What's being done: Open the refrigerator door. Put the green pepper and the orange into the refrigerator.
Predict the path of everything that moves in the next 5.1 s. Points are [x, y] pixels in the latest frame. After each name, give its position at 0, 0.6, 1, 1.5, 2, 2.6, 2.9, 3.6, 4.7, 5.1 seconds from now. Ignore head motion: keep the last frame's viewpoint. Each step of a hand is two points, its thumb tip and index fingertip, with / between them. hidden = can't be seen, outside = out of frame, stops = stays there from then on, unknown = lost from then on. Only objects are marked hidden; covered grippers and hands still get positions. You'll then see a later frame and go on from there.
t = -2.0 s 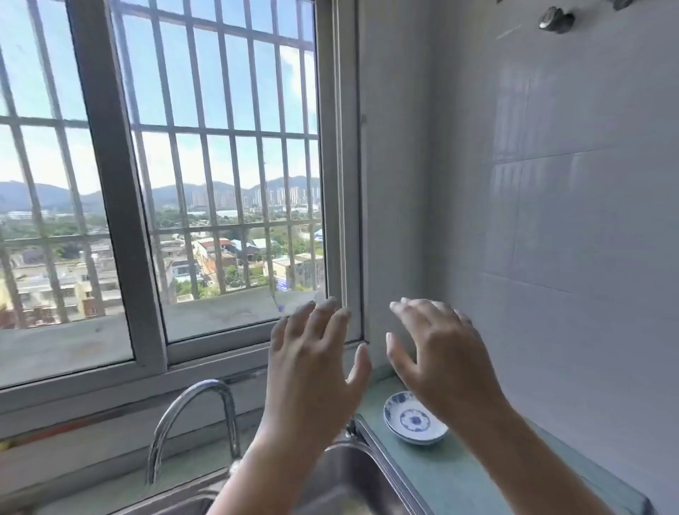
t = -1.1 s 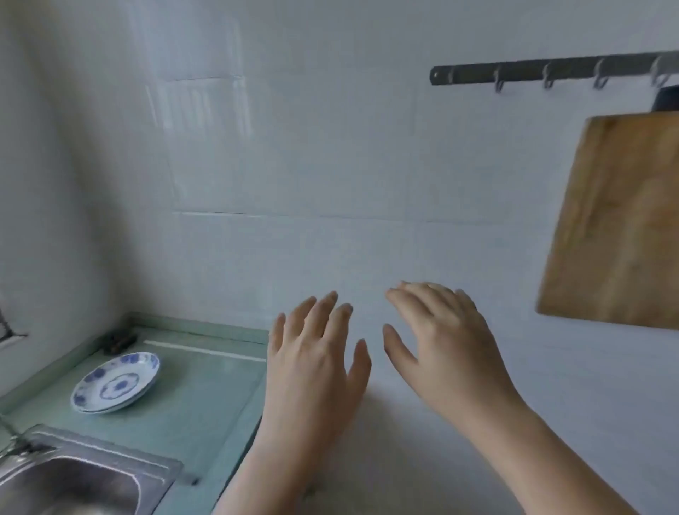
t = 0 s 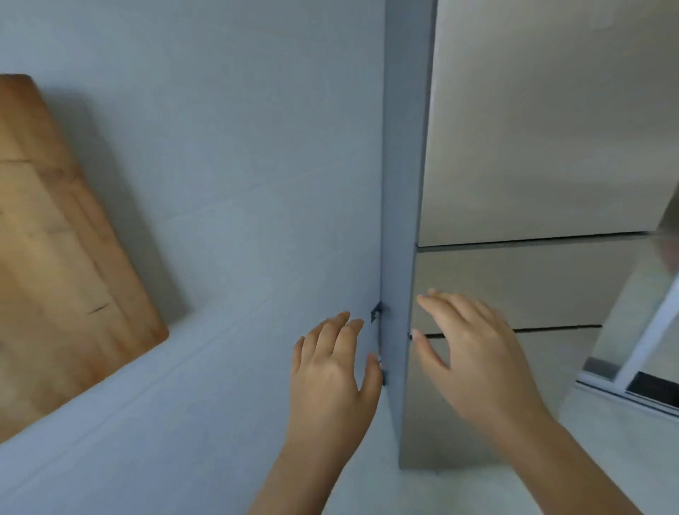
upper refrigerator door: [552, 122] [552, 122] [552, 122] [520, 131] [539, 133] [550, 158] [566, 175] outside outside outside
left hand: [371, 353]/[363, 326] [406, 248]/[407, 233] [430, 214]/[423, 202] [424, 211]/[418, 208] [432, 220]/[428, 212] [475, 259]/[470, 240] [516, 283]/[510, 259] [546, 301]/[556, 284] outside outside
right hand: [422, 326]/[424, 304] [432, 236]/[438, 226] [451, 219]/[451, 211] [452, 223]/[450, 217] [460, 231]/[461, 222] [485, 271]/[493, 258] [524, 300]/[537, 285] [571, 308]/[587, 290] outside outside

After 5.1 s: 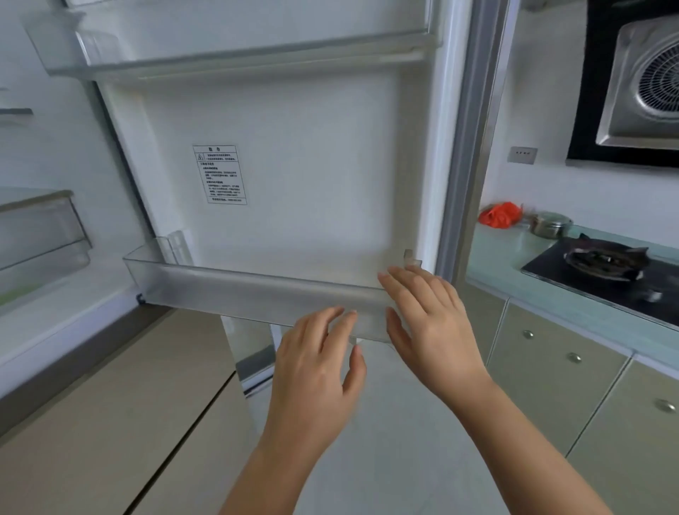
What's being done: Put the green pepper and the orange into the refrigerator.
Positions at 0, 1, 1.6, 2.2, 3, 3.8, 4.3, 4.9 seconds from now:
upper refrigerator door: [297, 154] [275, 144] [315, 154] hidden hidden hidden hidden hidden
left hand: [354, 343]/[351, 312] [346, 230]/[345, 214] [404, 234]/[408, 217] outside unknown
right hand: [393, 304]/[387, 272] [358, 222]/[368, 206] [413, 228]/[423, 211] outside unknown

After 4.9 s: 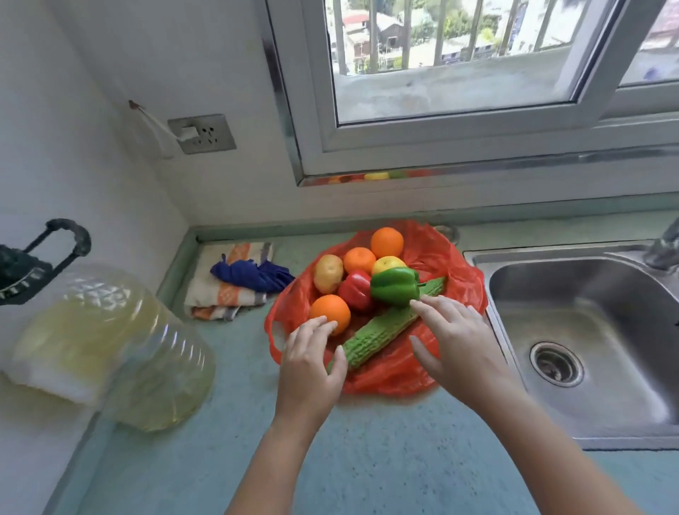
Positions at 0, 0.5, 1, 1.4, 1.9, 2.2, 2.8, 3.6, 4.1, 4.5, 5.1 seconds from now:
green bell pepper: [395, 287] [395, 287] [393, 286] [394, 287] [422, 277] [520, 311] hidden hidden hidden hidden hidden
orange: [330, 314] [330, 314] [331, 310] [331, 309] [356, 286] [431, 300] outside hidden hidden hidden hidden
left hand: [340, 345]/[336, 327] [335, 314]/[332, 300] [339, 316]/[330, 289] [342, 322]/[327, 284] [371, 307]/[354, 260] [446, 330]/[428, 267] outside unknown
right hand: [412, 337]/[414, 307] [396, 315]/[400, 275] [399, 315]/[396, 268] [396, 308]/[397, 264] [415, 298]/[435, 249] [507, 333]/[552, 284] unknown

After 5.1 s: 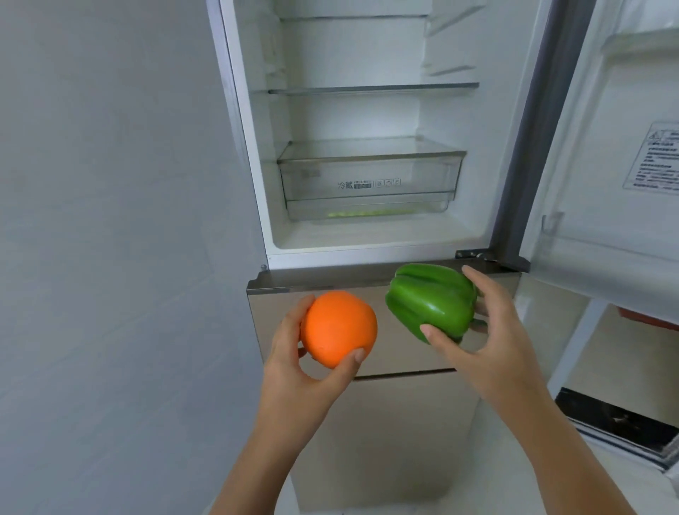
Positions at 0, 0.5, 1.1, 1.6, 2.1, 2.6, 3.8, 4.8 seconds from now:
green bell pepper: [431, 302] [396, 188] [404, 84] [382, 52] [376, 65] stops
orange: [338, 329] [326, 186] [345, 129] [348, 124] [342, 128] [342, 130] stops
left hand: [368, 353]/[320, 295] [344, 202]/[314, 168] [357, 138]/[335, 112] [357, 133]/[343, 109] [349, 133]/[338, 115] [347, 130]/[337, 116] [348, 136]/[325, 107] [436, 219]/[445, 209]
right hand: [420, 331]/[457, 265] [386, 203]/[411, 160] [394, 96]/[424, 55] [378, 54]/[393, 20] [370, 56]/[375, 35] [371, 56]/[379, 35] [382, 53]/[391, 29] [464, 219]/[479, 210]

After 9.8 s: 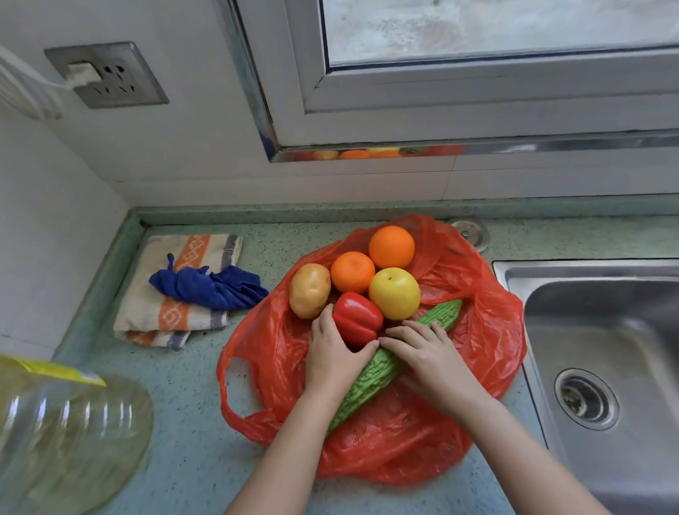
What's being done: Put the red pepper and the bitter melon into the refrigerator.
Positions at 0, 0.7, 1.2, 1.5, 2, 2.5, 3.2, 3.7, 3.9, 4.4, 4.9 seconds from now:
red bell pepper: [358, 317] [310, 309] [247, 351] [155, 423] outside hidden hidden hidden hidden hidden hidden
bitter melon: [386, 363] [372, 375] [370, 346] [340, 328] [423, 461] hidden hidden hidden hidden hidden hidden
left hand: [379, 338]/[330, 300] [332, 343]/[289, 293] [301, 407]/[217, 334] outside/[124, 396] outside unknown
right hand: [402, 385]/[381, 342] [403, 388]/[378, 350] [383, 373]/[383, 325] [352, 355]/[365, 302] outside/[489, 479] unknown

